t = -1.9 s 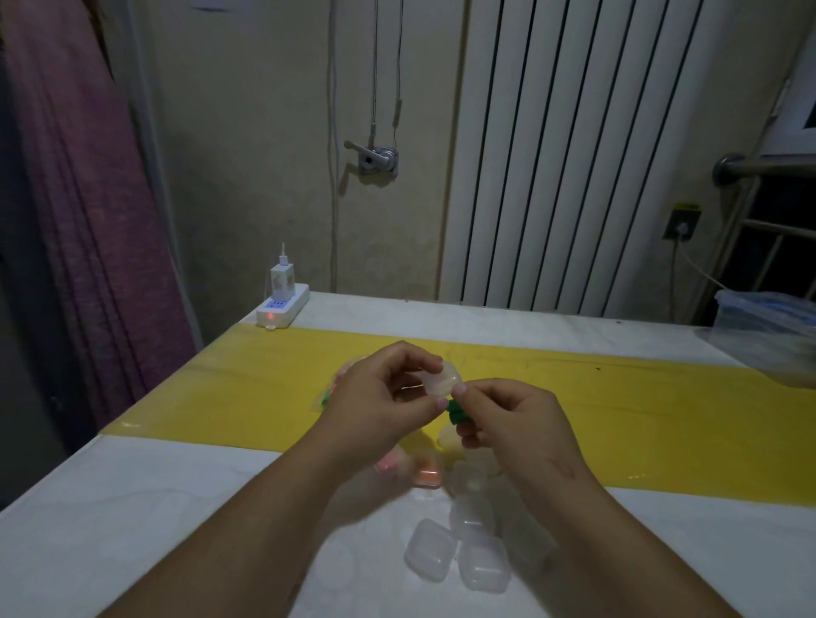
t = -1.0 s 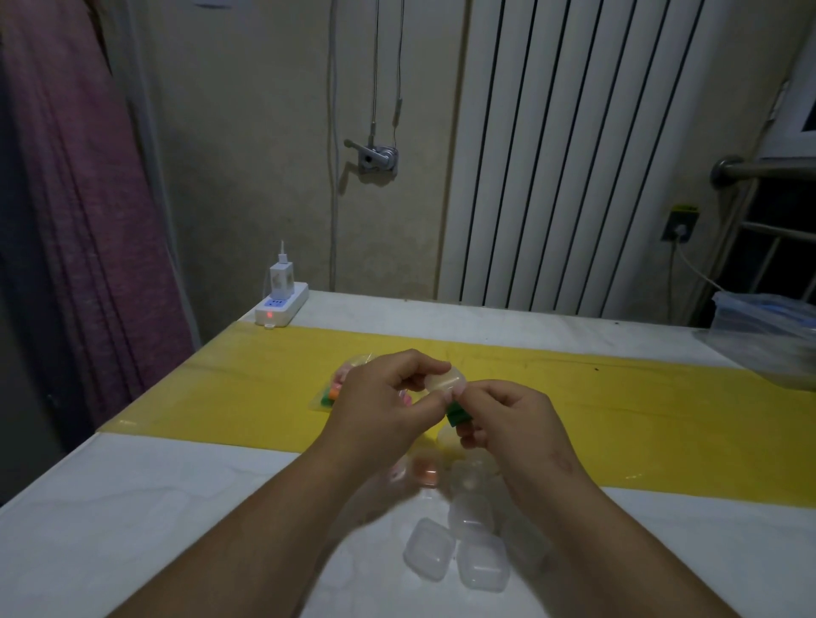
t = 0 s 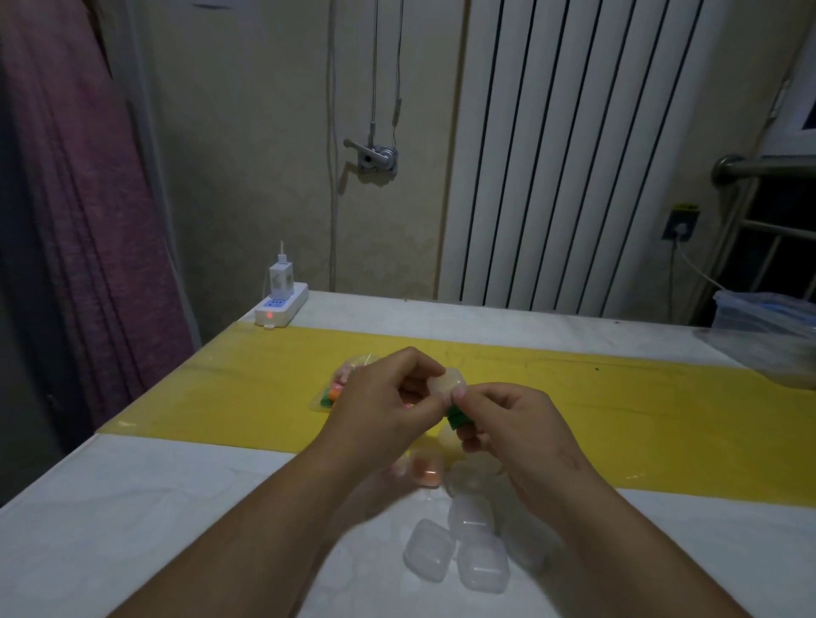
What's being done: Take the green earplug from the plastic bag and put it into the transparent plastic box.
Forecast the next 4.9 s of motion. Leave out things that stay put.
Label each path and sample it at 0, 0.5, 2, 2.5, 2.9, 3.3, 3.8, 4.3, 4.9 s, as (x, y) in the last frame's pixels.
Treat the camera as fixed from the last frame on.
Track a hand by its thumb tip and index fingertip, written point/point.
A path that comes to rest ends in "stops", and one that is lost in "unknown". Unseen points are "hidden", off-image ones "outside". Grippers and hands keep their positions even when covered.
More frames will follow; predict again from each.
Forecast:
small transparent plastic box: (445, 384) (426, 386) (405, 396) (403, 391) (404, 391) (406, 395) (424, 392) stops
green earplug: (456, 415) (466, 554) hidden (415, 491) (431, 452) (446, 415) (451, 405) (441, 408) (443, 403)
green earplug: (459, 422) (412, 502) (412, 502) (412, 502) (407, 501) (438, 457) (474, 407) (469, 397) (464, 385)
left hand: (456, 392)/(447, 379) (413, 379)/(430, 347) (395, 385)/(410, 375) (393, 381)/(406, 372) (396, 382)/(407, 369) (394, 382)/(404, 373) (412, 394)/(430, 386) (433, 405)/(430, 385) (433, 393)/(428, 383)
right hand: (452, 386)/(441, 406) (448, 402)/(444, 399) (445, 573)/(438, 543) (426, 482)/(415, 481) (412, 482)/(393, 483) (436, 422)/(454, 411) (452, 403)/(455, 402) (445, 411)/(441, 410) (467, 381)/(471, 380)

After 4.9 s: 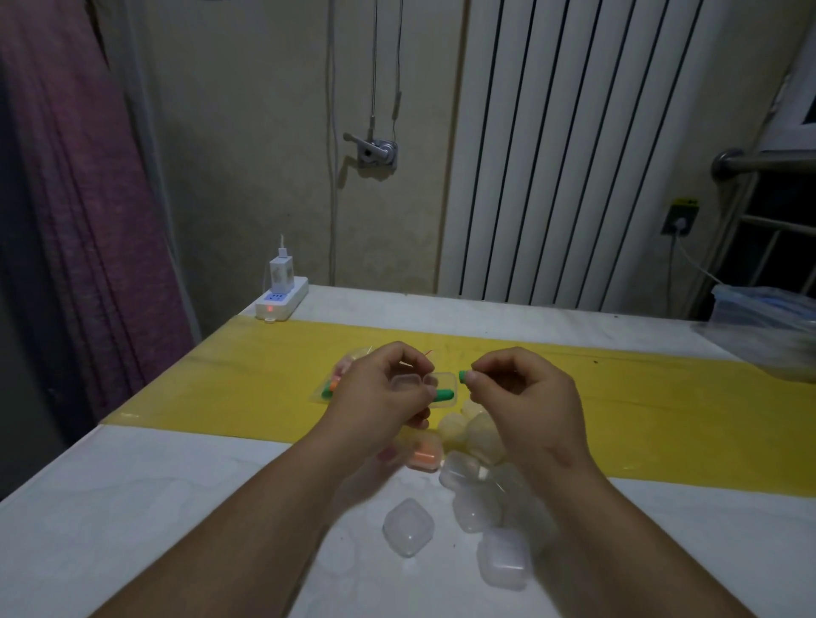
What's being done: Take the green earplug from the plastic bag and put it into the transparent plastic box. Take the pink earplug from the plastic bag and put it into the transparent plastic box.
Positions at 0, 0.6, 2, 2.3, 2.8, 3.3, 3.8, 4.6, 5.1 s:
small transparent plastic box: (428, 387) (428, 387) (461, 379) (432, 433) (421, 477) stops
green earplug: (444, 395) (446, 397) (460, 385) (430, 440) (420, 480) stops
green earplug: (464, 376) (445, 383) (461, 374) (430, 429) (422, 471) stops
plastic bag of earplugs: (343, 375) (343, 375) (343, 375) (343, 375) (388, 384) (379, 379) (378, 377) (379, 375) (396, 383)
left hand: (433, 384)/(429, 374) (436, 390)/(435, 375) (425, 355)/(430, 353) (374, 332)/(389, 339) (367, 373)/(389, 358) (372, 381)/(390, 358) (378, 381)/(389, 356) (375, 381)/(389, 356) (391, 355)/(409, 347)
right hand: (467, 372)/(471, 371) (456, 378)/(448, 375) (469, 368)/(468, 369) (431, 419)/(434, 412) (433, 406)/(425, 405) (403, 387)/(396, 390) (404, 386)/(399, 381) (394, 380)/(392, 381) (433, 375)/(432, 378)

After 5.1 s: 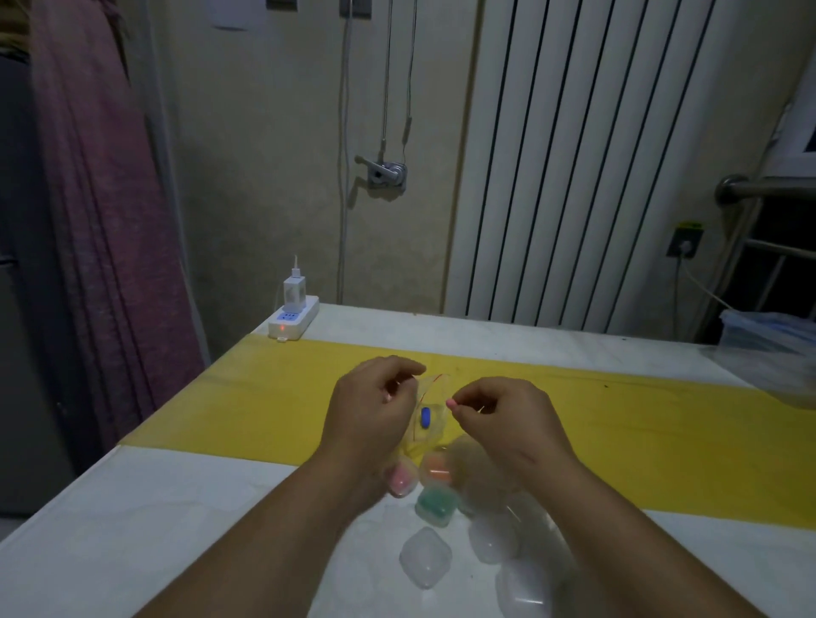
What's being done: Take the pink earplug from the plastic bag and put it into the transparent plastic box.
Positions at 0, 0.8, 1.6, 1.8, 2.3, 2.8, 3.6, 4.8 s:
plastic bag of earplugs: (414, 410) (365, 402) stops
pink earplug: (453, 403) (453, 416) (459, 411) (458, 411) (473, 412) (485, 406) (469, 425) (467, 428)
pink earplug: hidden hidden (466, 426) (464, 425) (473, 422) (484, 417) (473, 434) (470, 438)
small transparent plastic box: (471, 456) (471, 456) (471, 456) (471, 456) (471, 456) (470, 468) (451, 406) (452, 398)
left hand: (407, 381)/(425, 373) (444, 402)/(448, 409) (450, 418)/(453, 405) (447, 414)/(451, 401) (453, 413)/(456, 408) (487, 469)/(481, 443) (439, 397)/(459, 369) (443, 406)/(457, 387)
right hand: (449, 401)/(448, 404) (482, 409)/(485, 418) (465, 421)/(478, 405) (461, 420)/(474, 400) (477, 415)/(476, 412) (487, 405)/(489, 404) (472, 406)/(464, 419) (476, 417)/(462, 422)

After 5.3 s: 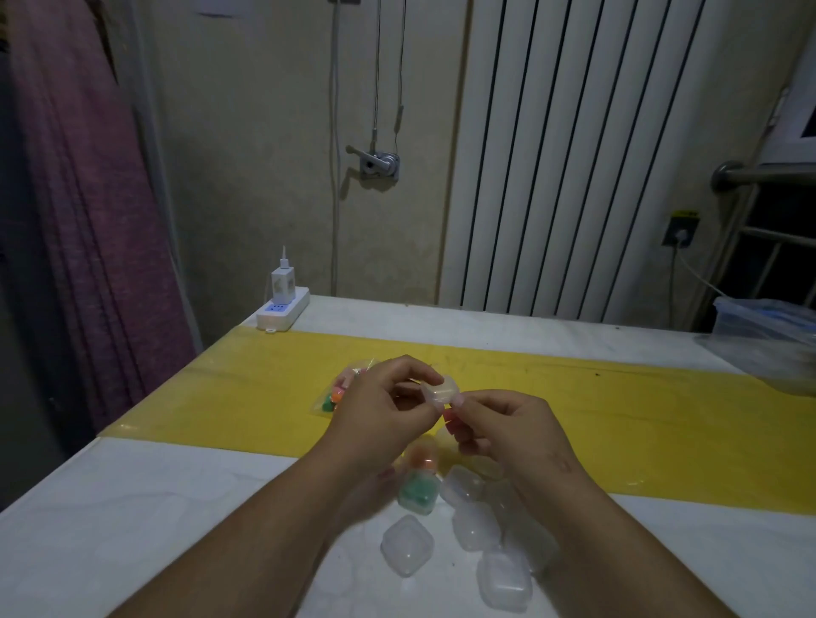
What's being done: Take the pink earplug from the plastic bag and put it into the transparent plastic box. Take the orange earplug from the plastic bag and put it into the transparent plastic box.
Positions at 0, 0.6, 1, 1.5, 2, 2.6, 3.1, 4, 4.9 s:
plastic bag of earplugs: (343, 389) (343, 389) (343, 389) (343, 389) (343, 389) (343, 389) (343, 389) (343, 389) (371, 390)
pink earplug: (449, 414) (456, 419) (461, 413) (449, 388) (444, 392) (449, 393) (458, 387) (456, 449) (449, 459)
pink earplug: (453, 424) (459, 428) (461, 421) (449, 406) (444, 402) (447, 406) (454, 401) (454, 458) (448, 466)
small transparent plastic box: (440, 391) (449, 394) (438, 409) (428, 402) (428, 398) (436, 400) (450, 392) (458, 451) (449, 461)
left hand: (441, 402)/(442, 383) (446, 386)/(433, 396) (428, 408)/(446, 388) (448, 414)/(450, 378) (446, 413)/(443, 376) (450, 420)/(447, 378) (422, 385)/(450, 372) (385, 387)/(408, 364) (335, 389)/(358, 375)
right hand: (452, 397)/(443, 409) (456, 406)/(449, 419) (463, 401)/(452, 413) (451, 391)/(452, 387) (450, 386)/(441, 385) (448, 387)/(476, 374) (455, 387)/(466, 382) (444, 439)/(463, 430) (417, 409)/(395, 407)

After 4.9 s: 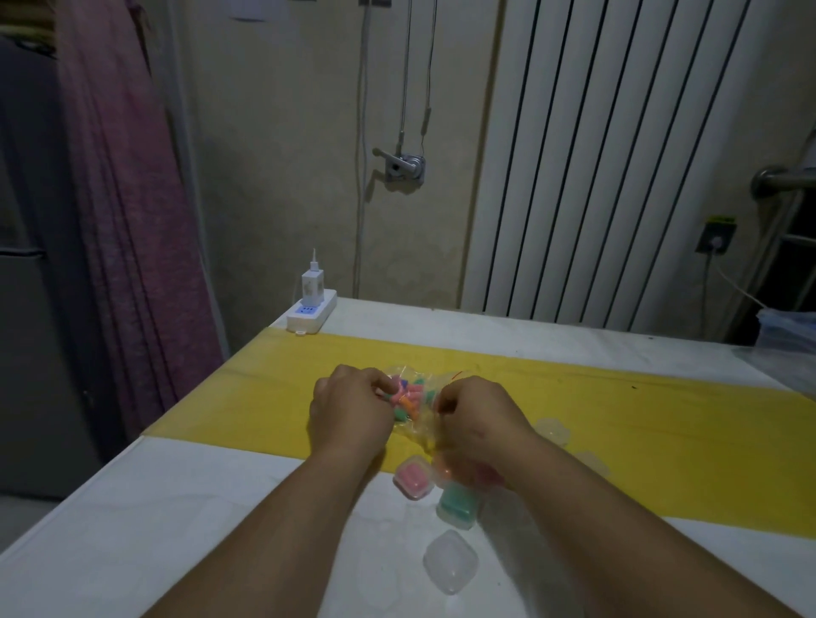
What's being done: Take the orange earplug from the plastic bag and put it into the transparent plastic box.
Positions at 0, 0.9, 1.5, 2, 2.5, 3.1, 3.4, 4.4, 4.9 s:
plastic bag of earplugs: (408, 399) (397, 393) (397, 393) (396, 391) (433, 403) (405, 404) stops
orange earplug: hidden hidden hidden hidden (493, 403) (503, 406) (528, 404) (498, 420) (490, 427)
left hand: (369, 396)/(392, 382) (372, 397)/(388, 384) (372, 397)/(394, 390) (375, 396)/(393, 388) (410, 373)/(422, 360) (482, 414)/(483, 409) (471, 401)/(477, 384) (482, 406)/(476, 401) (487, 417)/(482, 409)
right hand: (452, 419)/(429, 415) (389, 404)/(390, 397) (413, 409)/(418, 411) (412, 399)/(413, 404) (491, 420)/(480, 406) (495, 424)/(501, 417) (517, 412)/(509, 394) (500, 427)/(510, 427) (494, 421)/(490, 407)

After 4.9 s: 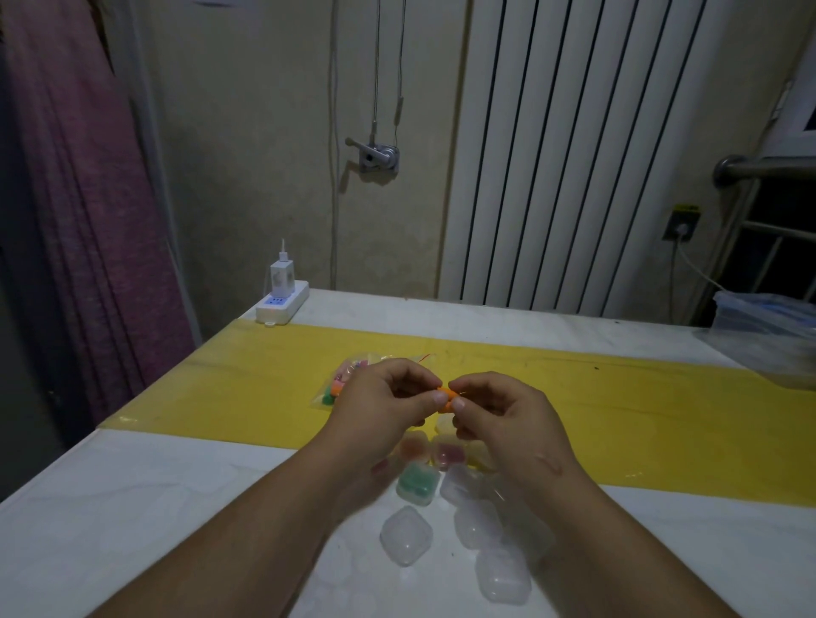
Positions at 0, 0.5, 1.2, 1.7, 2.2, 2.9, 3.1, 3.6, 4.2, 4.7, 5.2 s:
orange earplug: (446, 394) (465, 384) (479, 378) (469, 396) (457, 408) (450, 422) (445, 425) (449, 416) (452, 426) (452, 426) (465, 397)
orange earplug: (447, 406) (465, 398) (476, 394) (470, 407) (460, 417) (455, 432) (449, 433) (453, 427) (461, 437) (459, 433) (469, 408)
small transparent plastic box: (462, 484) (462, 484) (462, 479) (434, 385) (438, 388) (432, 389) (435, 392) (439, 392) (433, 388) (425, 391) (423, 393)
left hand: (445, 398)/(440, 389) (450, 406)/(454, 411) (461, 477)/(470, 450) (429, 391)/(431, 374) (436, 401)/(444, 380) (438, 401)/(422, 382) (448, 406)/(437, 381) (443, 402)/(438, 380) (418, 365)/(434, 359) (398, 384)/(434, 357) (430, 409)/(436, 372)
right hand: (452, 401)/(447, 387) (469, 386)/(470, 383) (485, 380)/(487, 377) (477, 398)/(471, 396) (458, 394)/(450, 401) (455, 409)/(448, 426) (444, 406)/(431, 418) (450, 403)/(440, 415) (450, 409)/(453, 434) (450, 409)/(443, 421) (469, 393)/(465, 386)

